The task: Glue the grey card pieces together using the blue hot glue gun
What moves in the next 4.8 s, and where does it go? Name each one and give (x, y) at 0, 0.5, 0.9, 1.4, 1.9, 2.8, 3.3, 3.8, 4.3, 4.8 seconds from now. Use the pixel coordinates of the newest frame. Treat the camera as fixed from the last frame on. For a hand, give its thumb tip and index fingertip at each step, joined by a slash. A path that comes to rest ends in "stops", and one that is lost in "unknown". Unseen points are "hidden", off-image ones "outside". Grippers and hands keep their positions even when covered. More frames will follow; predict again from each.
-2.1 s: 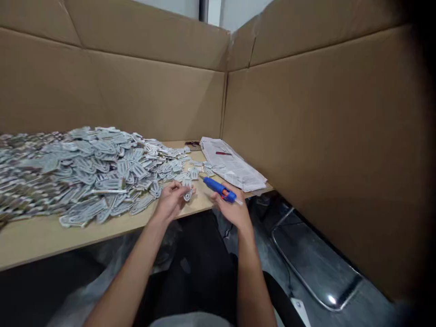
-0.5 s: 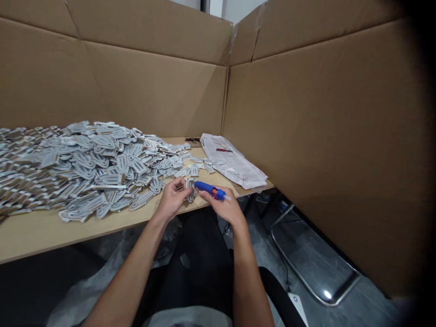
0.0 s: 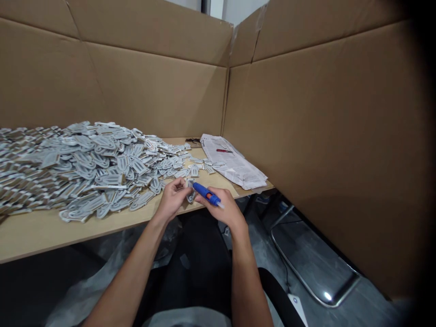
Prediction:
blue hot glue gun: (206, 193) (198, 193) (215, 180) (223, 178) (226, 177) (216, 185) (222, 185) (224, 183) (209, 187) (220, 186)
grey card piece stack: (190, 192) (186, 190) (192, 196) (193, 200) (197, 203) (94, 120) hidden hidden hidden hidden
left hand: (192, 189)/(184, 191) (191, 187)/(181, 188) (198, 196)/(189, 195) (201, 201)/(194, 200) (204, 207)/(200, 203) (103, 108)/(90, 117) (184, 256)/(184, 244) (185, 270)/(185, 261) (204, 196)/(195, 199) (211, 188)/(202, 191)
right hand: (196, 198)/(208, 205) (198, 198)/(204, 200) (205, 183)/(209, 189) (214, 181)/(211, 192) (218, 178)/(208, 190) (209, 185)/(215, 193) (214, 185)/(219, 192) (215, 185)/(219, 191) (199, 193)/(200, 191) (210, 189)/(211, 191)

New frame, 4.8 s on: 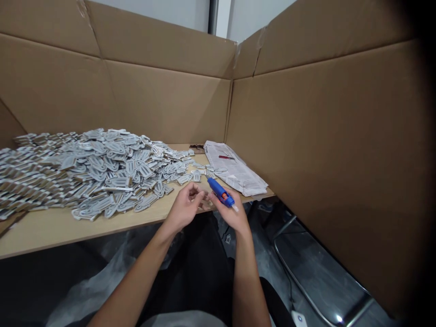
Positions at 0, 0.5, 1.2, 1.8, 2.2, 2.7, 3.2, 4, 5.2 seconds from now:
blue hot glue gun: (220, 192) (235, 187) (237, 186) (221, 189) (217, 189) (218, 188) (216, 194) (205, 196) (206, 197)
grey card piece stack: hidden hidden (209, 172) (205, 191) (202, 192) (202, 191) (187, 189) stops
left hand: (211, 193)/(203, 196) (211, 181)/(214, 181) (212, 184)/(211, 176) (214, 195)/(210, 187) (212, 193)/(207, 187) (211, 192)/(201, 186) (193, 188)/(191, 190) (192, 198)/(194, 196) (192, 200)/(194, 198)
right hand: (211, 194)/(211, 196) (227, 187)/(228, 194) (229, 186)/(230, 193) (216, 193)/(218, 195) (215, 195)/(215, 195) (215, 192)/(216, 192) (208, 197)/(213, 205) (199, 202)/(198, 204) (197, 203)/(203, 207)

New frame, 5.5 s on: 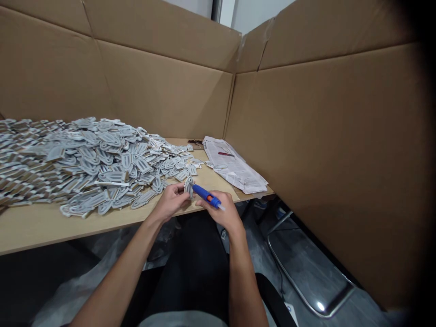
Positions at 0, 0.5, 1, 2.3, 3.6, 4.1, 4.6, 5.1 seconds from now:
blue hot glue gun: (206, 195) (199, 197) (217, 183) (220, 181) (207, 191) (204, 192) stops
right hand: (196, 200)/(209, 207) (200, 205)/(201, 205) (208, 183)/(207, 190) (211, 182)/(213, 192) (199, 196)/(205, 202) (195, 197)/(200, 200) stops

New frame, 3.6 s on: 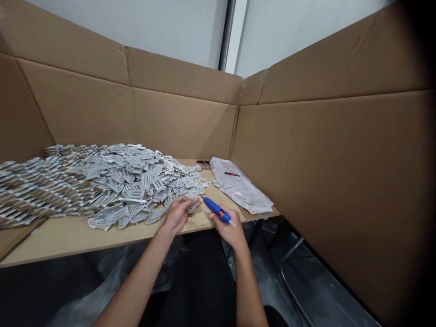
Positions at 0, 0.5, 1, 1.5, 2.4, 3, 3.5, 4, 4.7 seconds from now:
blue hot glue gun: (216, 209) (212, 210) (212, 210) (213, 211) (223, 201) (227, 202) (233, 201) (237, 201) (226, 204)
grey card piece stack: (193, 203) (196, 206) (196, 208) (196, 208) (200, 208) (205, 213) stops
left hand: (198, 200)/(189, 203) (201, 203)/(191, 207) (200, 205)/(192, 208) (200, 207)/(193, 209) (203, 208)/(200, 208) (208, 213)/(206, 215) (208, 212)/(206, 213) (209, 214)/(208, 216) (209, 216)/(207, 218)
right hand: (208, 213)/(213, 220) (205, 214)/(209, 218) (204, 215)/(209, 219) (204, 216)/(208, 220) (215, 204)/(217, 211) (219, 202)/(219, 209) (223, 201)/(218, 213) (229, 201)/(219, 212) (212, 209)/(215, 210)

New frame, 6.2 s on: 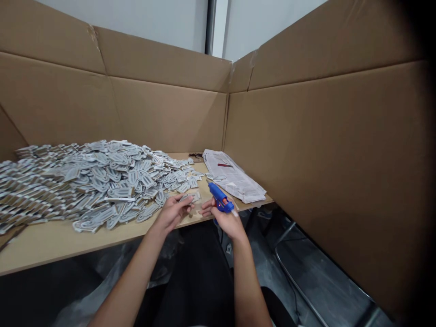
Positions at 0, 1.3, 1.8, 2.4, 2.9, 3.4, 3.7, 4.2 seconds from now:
blue hot glue gun: (220, 197) (251, 196) (243, 197) (210, 189) (208, 183) (207, 186) (209, 188) (204, 189)
grey card piece stack: hidden hidden (220, 178) (189, 188) (182, 196) (186, 196) stops
left hand: (195, 199)/(192, 200) (209, 180)/(214, 171) (222, 181)/(218, 177) (197, 186)/(192, 187) (191, 194)/(182, 193) (194, 199)/(186, 191) (195, 200)/(188, 194) (193, 204)/(190, 194)
right hand: (209, 207)/(211, 204) (238, 195)/(241, 197) (234, 198)/(235, 197) (210, 201)/(211, 194) (205, 193)/(206, 189) (197, 193)/(201, 193) (199, 193)/(202, 193) (195, 194)/(198, 194)

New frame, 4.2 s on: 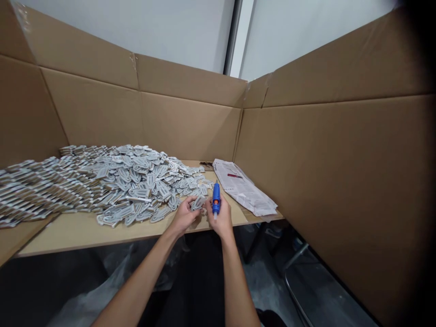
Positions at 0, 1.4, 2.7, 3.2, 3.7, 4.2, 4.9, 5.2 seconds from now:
blue hot glue gun: (216, 197) (211, 197) (215, 209) (215, 210) (215, 210) (211, 212) (208, 213) (225, 201)
grey card piece stack: (198, 203) (199, 203) (199, 204) (199, 204) (199, 204) (197, 203) (197, 205) (203, 213)
left hand: (204, 210)/(202, 200) (208, 203)/(204, 203) (203, 205)/(202, 207) (203, 206)/(203, 207) (203, 206)/(203, 208) (202, 205)/(202, 208) (202, 205)/(198, 210) (207, 213)/(204, 214)
right hand: (207, 201)/(210, 201) (209, 207)/(208, 200) (208, 211)/(216, 219) (208, 211)/(215, 220) (208, 212)/(217, 222) (204, 214)/(213, 223) (213, 219)/(212, 217) (218, 204)/(220, 209)

